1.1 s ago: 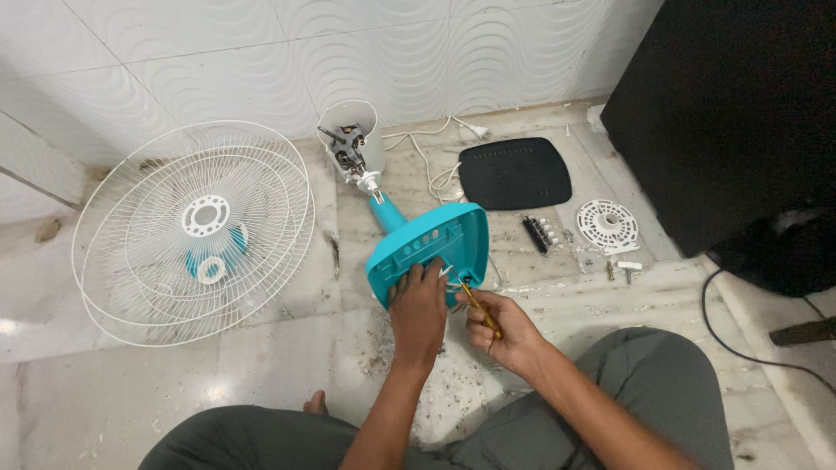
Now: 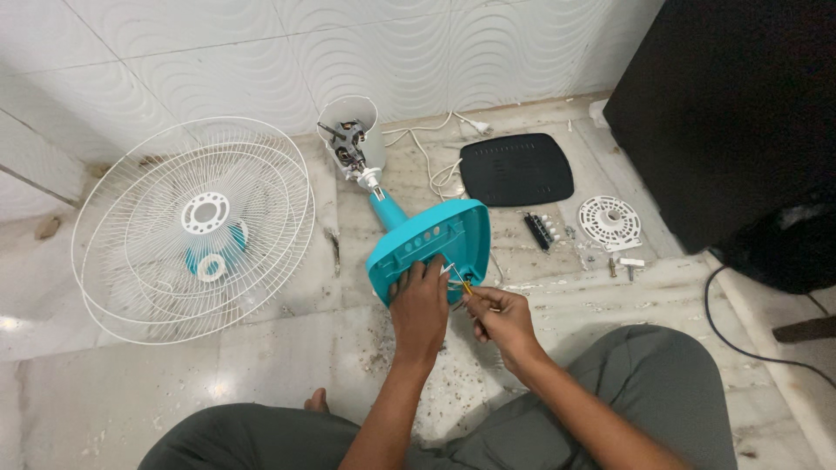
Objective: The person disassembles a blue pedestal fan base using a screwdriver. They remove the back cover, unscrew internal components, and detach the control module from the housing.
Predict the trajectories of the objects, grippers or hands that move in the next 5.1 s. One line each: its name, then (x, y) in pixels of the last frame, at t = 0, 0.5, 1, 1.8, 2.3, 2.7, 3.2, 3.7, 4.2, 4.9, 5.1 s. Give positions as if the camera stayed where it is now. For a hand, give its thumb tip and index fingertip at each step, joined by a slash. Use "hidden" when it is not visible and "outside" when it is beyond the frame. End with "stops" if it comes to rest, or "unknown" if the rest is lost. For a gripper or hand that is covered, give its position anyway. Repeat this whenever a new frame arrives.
yellow-handled screwdriver: (474, 298) (482, 310) (477, 293) (478, 292) (485, 307) (480, 293) (483, 307) (477, 290) (485, 276) (479, 275) (477, 275)
right hand: (465, 298)/(461, 292) (483, 289)/(462, 298) (471, 298)/(472, 285) (471, 293)/(468, 291) (484, 284)/(460, 297) (471, 300)/(473, 287) (481, 287)/(463, 298) (472, 293)/(470, 294) (458, 273)/(467, 267) (459, 274)/(464, 262) (458, 272)/(461, 259)

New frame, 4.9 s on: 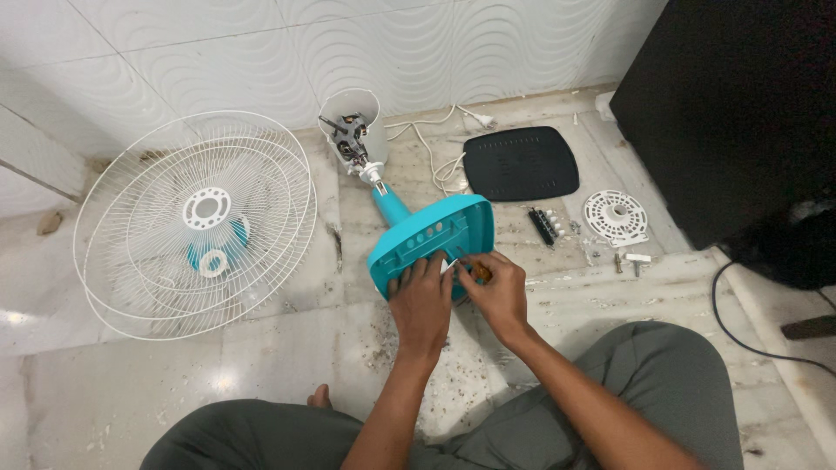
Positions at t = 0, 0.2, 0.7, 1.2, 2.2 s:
yellow-handled screwdriver: (481, 272) (479, 271) (483, 274) (540, 271) (529, 264)
small white capacitor with wires: (445, 266) (445, 268) (449, 271) (468, 282) (442, 289)
left hand: (451, 273)/(442, 253) (452, 273)/(444, 255) (457, 274)/(447, 262) (484, 287)/(472, 272) (453, 297)/(440, 274)
right hand: (461, 270)/(465, 258) (460, 268)/(463, 255) (465, 271)/(469, 260) (519, 276)/(524, 270) (522, 273)/(528, 262)

